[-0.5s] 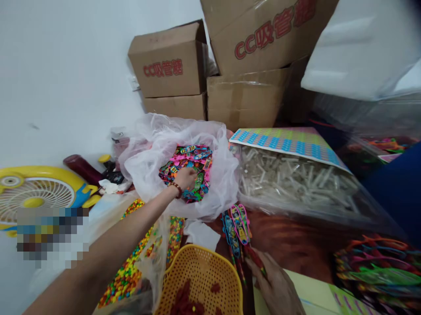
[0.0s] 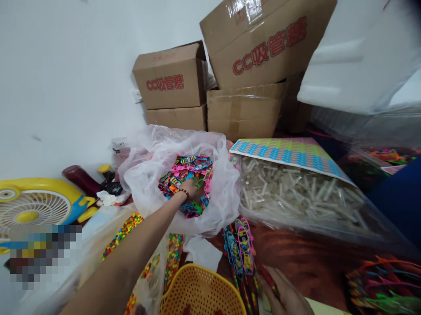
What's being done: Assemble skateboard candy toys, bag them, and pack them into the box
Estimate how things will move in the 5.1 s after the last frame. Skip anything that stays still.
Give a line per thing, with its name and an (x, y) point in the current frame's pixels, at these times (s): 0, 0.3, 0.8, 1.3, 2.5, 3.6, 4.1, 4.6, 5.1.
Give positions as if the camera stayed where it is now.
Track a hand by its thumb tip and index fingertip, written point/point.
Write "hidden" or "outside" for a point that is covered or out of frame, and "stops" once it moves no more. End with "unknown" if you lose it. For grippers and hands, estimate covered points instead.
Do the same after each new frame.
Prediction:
green skateboard candy toy: (198, 183) (212, 214) (218, 227) (214, 229) (219, 230) (213, 260) stops
blue skateboard candy toy: hidden hidden hidden hidden hidden hidden (208, 222) (201, 230) (199, 227)
bunch of red-capped candy tubes: (268, 280) (264, 236) (245, 249) (247, 272) (251, 273) (266, 288) (241, 248) (234, 263) (228, 272)
left hand: (201, 183)/(198, 181) (209, 210)/(216, 208) (234, 245)/(228, 243) (221, 234)/(218, 234) (234, 246)/(228, 244) unknown
right hand: (262, 276)/(257, 266) (249, 238)/(243, 229) (236, 243)/(231, 236) (235, 266)/(230, 264) (238, 269)/(232, 276) (255, 283)/(251, 278) (226, 236)/(221, 238) (217, 251)/(215, 236) (221, 274)/(217, 270)

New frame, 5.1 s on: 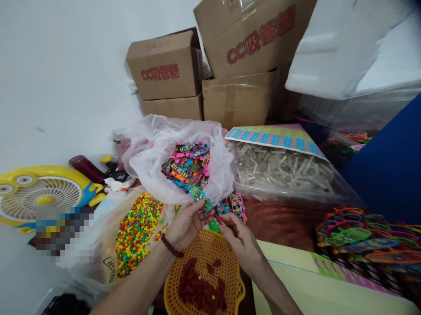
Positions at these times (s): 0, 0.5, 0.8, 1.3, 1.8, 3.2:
blue skateboard candy toy: (201, 198) (204, 201) (204, 201) (208, 208) (225, 217) (225, 217)
yellow plastic basket: (203, 277) (203, 277) (203, 277) (203, 277) (203, 277) (190, 280)
left hand: (208, 201)/(205, 201) (212, 205)/(210, 203) (214, 207)/(212, 206) (221, 215)/(221, 216) (204, 214)/(205, 210) (174, 237)/(183, 234)
right hand: (220, 223)/(217, 223) (218, 223)/(212, 221) (218, 224)/(213, 226) (223, 231)/(219, 234) (241, 236)/(239, 238) unknown

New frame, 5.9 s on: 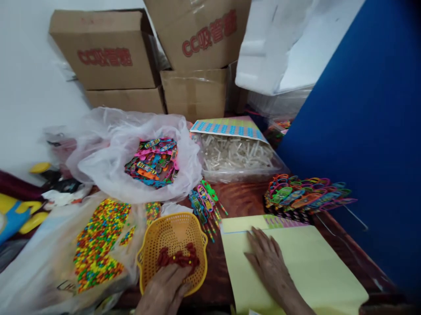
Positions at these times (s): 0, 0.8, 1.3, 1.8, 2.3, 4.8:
yellow sticker backing sheet: (286, 265) (293, 305) outside outside outside outside
left hand: (181, 291)/(190, 274) (208, 307)/(216, 288) (271, 281)/(257, 248) (260, 294)/(253, 252) (263, 298)/(251, 252) unknown
right hand: (247, 252)/(246, 235) (243, 264)/(242, 245) (294, 239)/(290, 227) (287, 237)/(282, 231) (260, 237)/(258, 228) (309, 290)/(311, 288)

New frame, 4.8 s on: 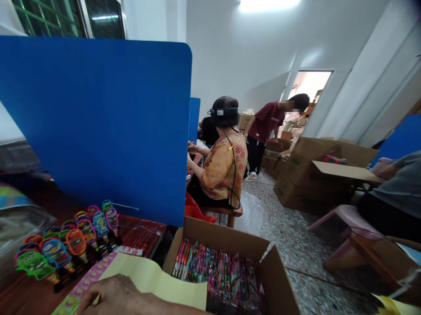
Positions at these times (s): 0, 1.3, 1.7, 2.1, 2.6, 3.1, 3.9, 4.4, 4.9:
green skateboard candy toy: hidden hidden outside outside outside (19, 300) (47, 298) (45, 296) (48, 302)
right hand: outside outside/(73, 313) outside outside outside outside outside outside outside

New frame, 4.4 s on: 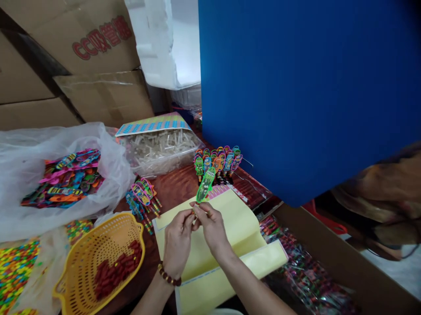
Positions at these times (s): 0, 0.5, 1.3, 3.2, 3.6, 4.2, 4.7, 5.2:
green skateboard candy toy: (205, 186) (206, 187) (227, 170) hidden (228, 160) (227, 162) (223, 165) (223, 165)
left hand: (195, 215)/(197, 214) (200, 219)/(199, 217) (199, 223)/(197, 215) (199, 214)/(203, 209) (221, 160)/(224, 156) (219, 157)/(222, 155) (165, 198)/(163, 197) (156, 202)/(144, 193)
right hand: (194, 207)/(192, 208) (197, 214)/(200, 218) (216, 188)/(215, 191) unknown

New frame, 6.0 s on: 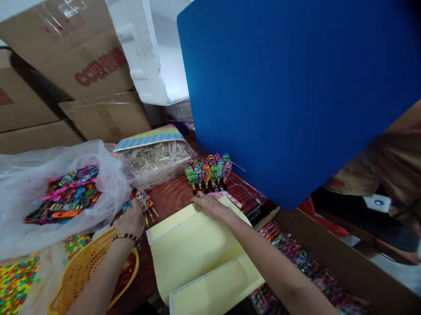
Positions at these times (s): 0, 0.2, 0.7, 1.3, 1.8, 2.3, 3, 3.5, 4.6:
pink skateboard candy toy: (141, 199) (135, 196) (170, 203) (165, 202) (168, 194) (170, 194) (181, 191) (189, 200) (191, 191)
small label sticker: hidden hidden hidden (199, 205) (177, 219) (177, 218) (182, 217) (186, 221) hidden
left hand: (136, 213)/(137, 208) (134, 212)/(133, 209) (181, 217)/(177, 221) (177, 221)/(175, 216) (182, 220)/(181, 212) (183, 222)/(185, 214) (181, 224)/(182, 222) (182, 226)/(184, 230) (185, 222)/(185, 220)
right hand: (195, 207)/(191, 203) (196, 208)/(192, 207) (197, 209)/(194, 209) (200, 201)/(204, 202) (178, 216)/(186, 215) (178, 214)/(187, 214) (183, 216)/(188, 210) (185, 225)/(182, 219) (186, 215)/(189, 212)

